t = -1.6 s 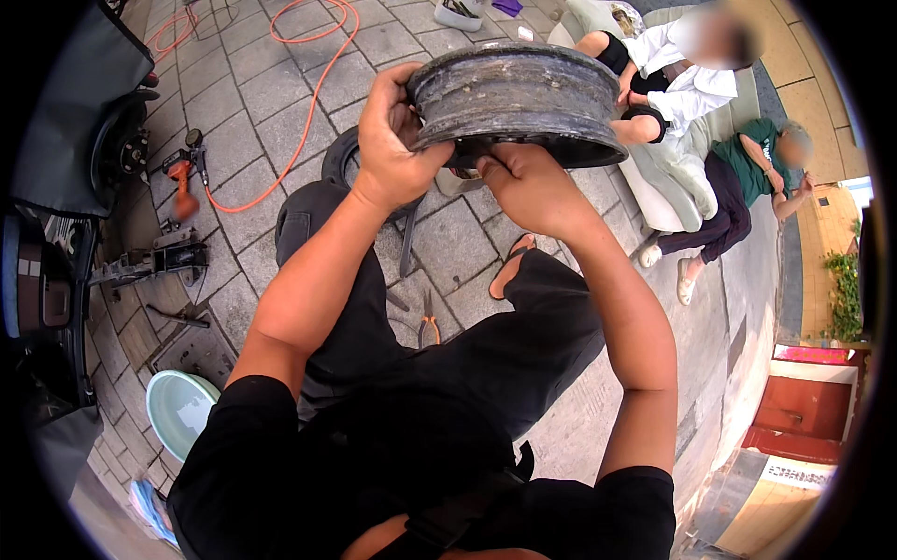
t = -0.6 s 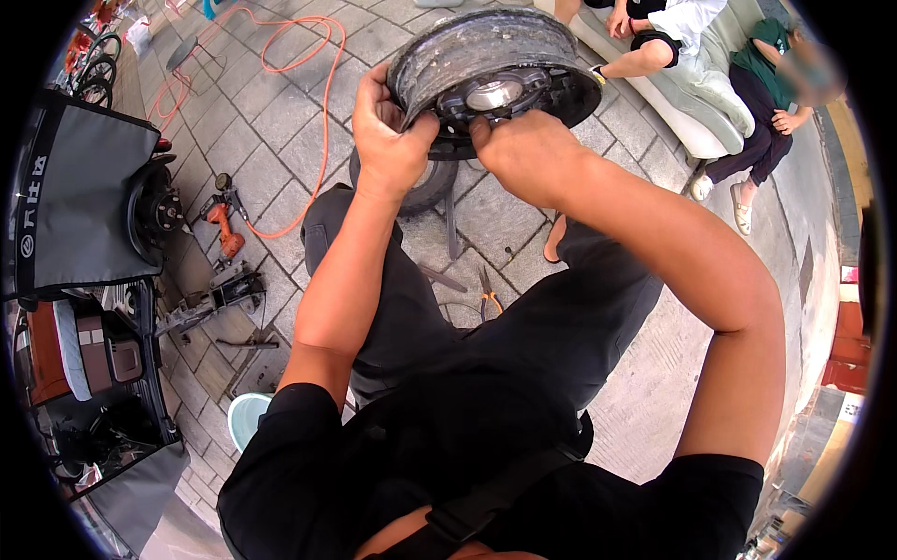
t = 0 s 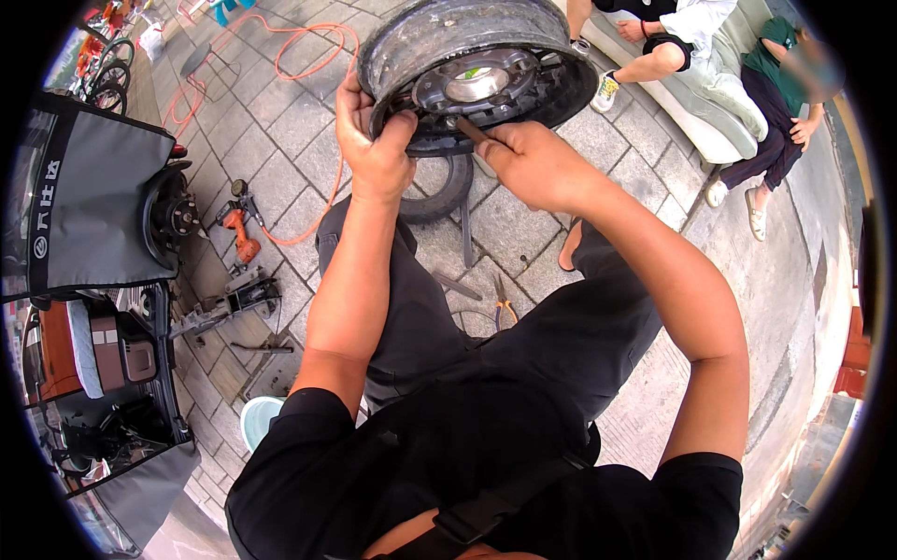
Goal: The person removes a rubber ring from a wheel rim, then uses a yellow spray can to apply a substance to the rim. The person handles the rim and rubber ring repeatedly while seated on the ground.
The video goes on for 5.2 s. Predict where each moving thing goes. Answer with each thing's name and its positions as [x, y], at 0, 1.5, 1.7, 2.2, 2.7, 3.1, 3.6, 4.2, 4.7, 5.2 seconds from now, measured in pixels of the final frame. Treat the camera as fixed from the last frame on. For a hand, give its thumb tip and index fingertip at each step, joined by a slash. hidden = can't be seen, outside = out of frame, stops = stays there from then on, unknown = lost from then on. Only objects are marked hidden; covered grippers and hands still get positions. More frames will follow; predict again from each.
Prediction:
dirty black metal wheel rim: [476, 70] [463, 60] [468, 65] [475, 74] [448, 68] [378, 74] [420, 52] [421, 45] [453, 55] [464, 59]
flat rusty metal file: [474, 133] [479, 132] [471, 131] [473, 145] [474, 156] [518, 174] hidden hidden hidden hidden
left hand: [407, 113]/[378, 64] [386, 118]/[360, 64] [397, 119]/[362, 64] [406, 127]/[364, 73] [414, 106]/[367, 71] [337, 103]/[312, 90] [366, 93]/[344, 69] [367, 96]/[344, 63] [388, 90]/[393, 50] [396, 98]/[371, 48]
right hand: [483, 148]/[485, 159] [490, 150]/[496, 155] [484, 149]/[491, 156] [463, 143]/[467, 163] [480, 174]/[486, 167] [515, 174]/[516, 168] [451, 125]/[445, 101] [478, 150]/[483, 144] [503, 140]/[497, 103] [500, 128]/[498, 96]

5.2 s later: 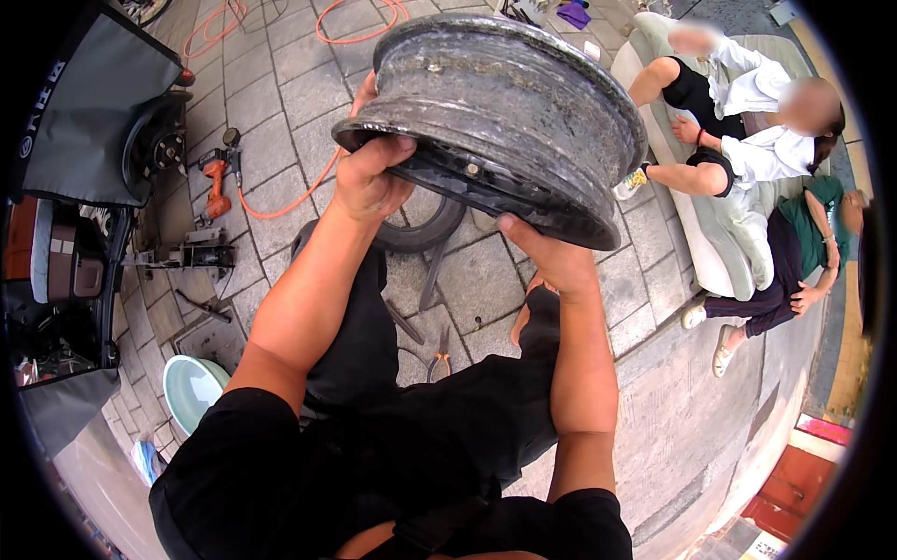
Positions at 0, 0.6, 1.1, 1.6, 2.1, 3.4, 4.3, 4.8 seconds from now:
dirty black metal wheel rim: [498, 129] [536, 128] [542, 136] [507, 130] [519, 120] [544, 115] stops
left hand: [397, 152]/[397, 72] [498, 175]/[507, 168] [511, 184]/[520, 171] [494, 158]/[507, 159] [496, 165]/[512, 156] [503, 165]/[510, 158] [508, 173]/[512, 165] [509, 174]/[512, 170]
right hand: [502, 221]/[517, 181] [580, 196]/[633, 158] [583, 206]/[640, 164] [544, 197]/[606, 155] [558, 188]/[613, 150] [594, 186]/[616, 152] stops

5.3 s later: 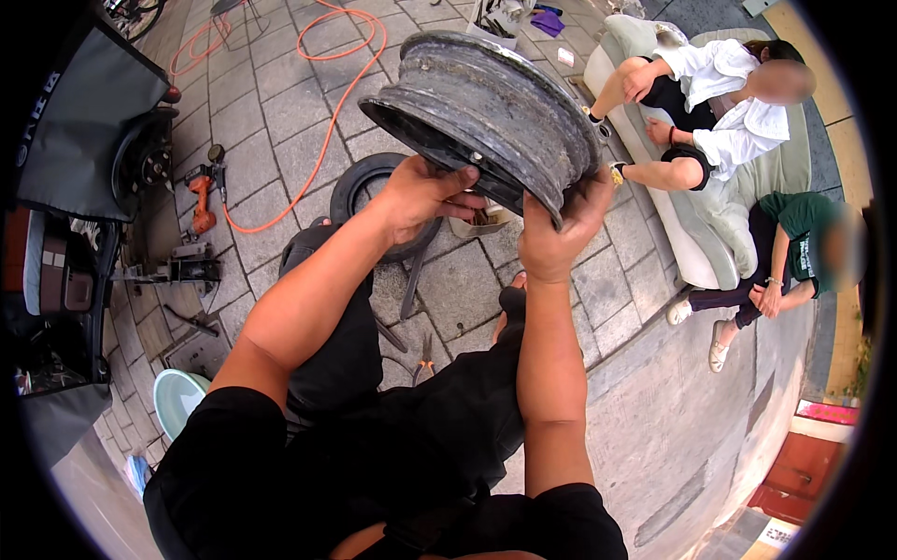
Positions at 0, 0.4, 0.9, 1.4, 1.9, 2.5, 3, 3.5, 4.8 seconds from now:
dirty black metal wheel rim: [485, 123] [530, 129] [546, 124] [630, 197] [498, 168] [513, 170] [520, 165] [519, 161] [510, 173]
left hand: [473, 174]/[479, 172] [478, 203]/[480, 174] [545, 224]/[484, 99] [546, 284]/[547, 210] [493, 182]/[486, 145] [496, 198]/[493, 158] [501, 206]/[497, 160] [493, 215]/[494, 169] [490, 207]/[486, 165]
right hand: [522, 190]/[589, 148] [588, 219]/[621, 171] [566, 199]/[531, 159] [567, 232]/[517, 200] [515, 184]/[508, 169] [511, 193]/[519, 181] [514, 197]/[521, 184] [517, 194]/[522, 189] [506, 201]/[514, 179]

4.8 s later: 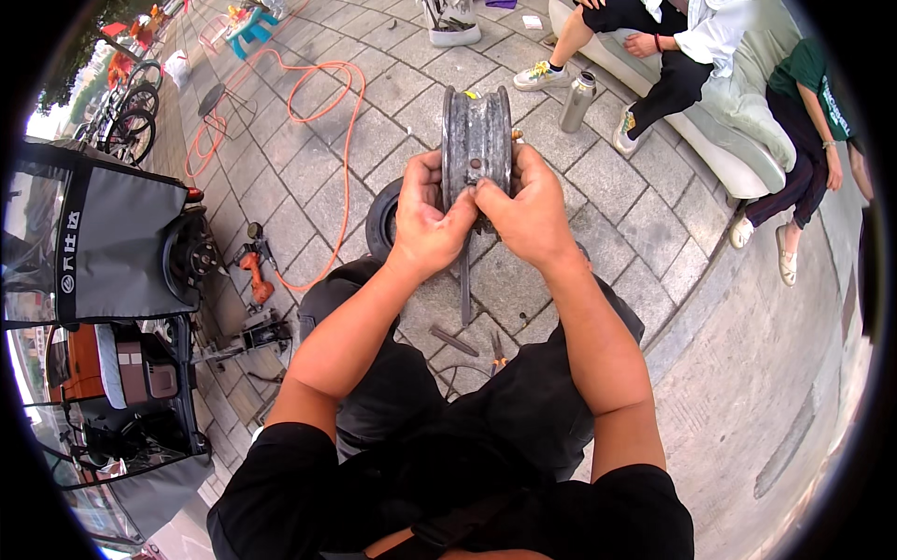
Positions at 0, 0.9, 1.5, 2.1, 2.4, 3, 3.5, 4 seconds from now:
dirty black metal wheel rim: [476, 154] [467, 140] stops
left hand: [471, 193]/[453, 156] [474, 203]/[473, 165] [479, 203]/[481, 166] [482, 203]/[484, 170] [484, 203]/[485, 173] [483, 203]/[482, 169] stops
right hand: [481, 181]/[485, 158] [491, 182]/[493, 169] [499, 182]/[497, 167] [503, 184]/[501, 168] [502, 184]/[501, 169] [499, 184]/[500, 166] [496, 179]/[496, 160] [493, 179]/[495, 157]

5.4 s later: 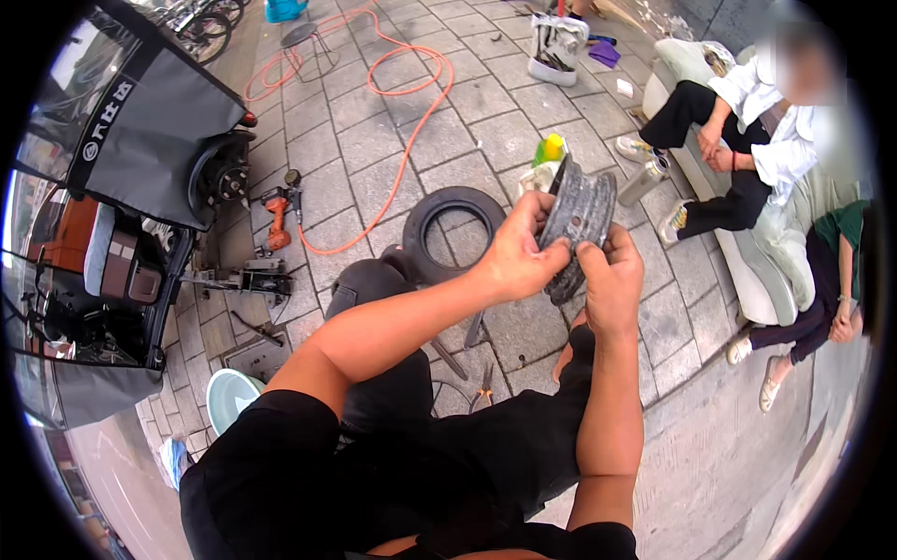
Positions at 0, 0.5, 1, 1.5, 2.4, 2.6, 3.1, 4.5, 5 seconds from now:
dirty black metal wheel rim: [579, 224] [559, 232] [561, 229] [557, 227] [554, 226] [554, 226] [559, 234] [520, 193] [536, 194]
left hand: [567, 243]/[561, 210] [560, 222]/[544, 213] [559, 222]/[544, 212] [558, 220]/[542, 210] [556, 216]/[539, 209] [556, 213]/[537, 208] [519, 220]/[534, 148] [503, 242]/[498, 188] [508, 246]/[504, 189]
right hand: [583, 244]/[583, 222] [570, 244]/[568, 229] [570, 241]/[567, 226] [566, 240]/[564, 225] [561, 240]/[560, 222] [557, 236]/[558, 219] [585, 260]/[578, 236] [514, 237]/[531, 205] [524, 257]/[509, 228]

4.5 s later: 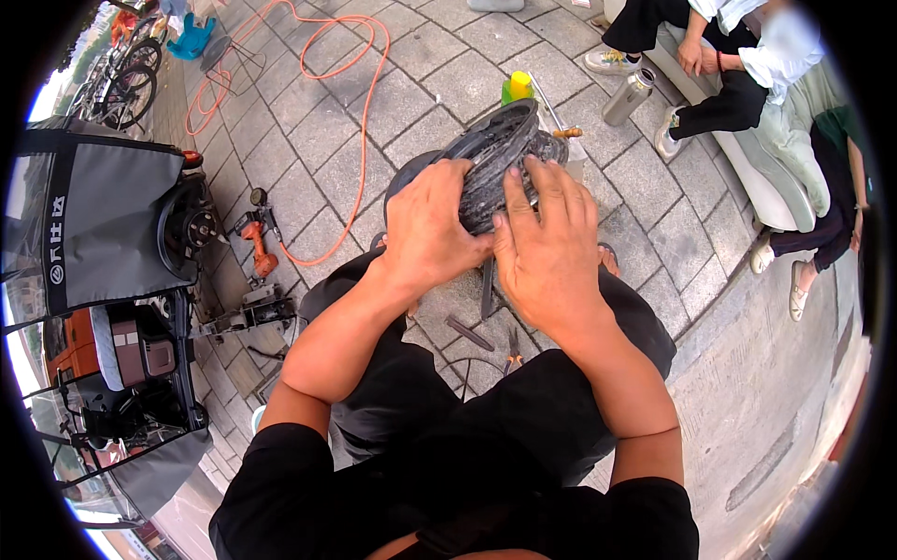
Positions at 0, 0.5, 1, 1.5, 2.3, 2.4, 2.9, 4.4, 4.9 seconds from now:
dirty black metal wheel rim: [498, 165] [517, 164] [514, 194] [519, 205] [522, 206] [524, 207] [523, 205] [527, 275] [524, 269]
left hand: [491, 225]/[469, 166] [497, 230]/[476, 167] [500, 244]/[490, 176] [492, 250]/[494, 182] [492, 253]/[498, 186] [493, 254]/[499, 186] [490, 252]/[495, 185] [484, 318]/[509, 274] [490, 334]/[516, 294]
right hand: [502, 224]/[514, 179] [519, 247]/[493, 219] [572, 219]/[542, 196] [595, 229]/[555, 202] [588, 227]/[557, 205] [587, 227]/[558, 207] [591, 226]/[561, 209] [546, 304]/[570, 274] [542, 282]/[564, 256]

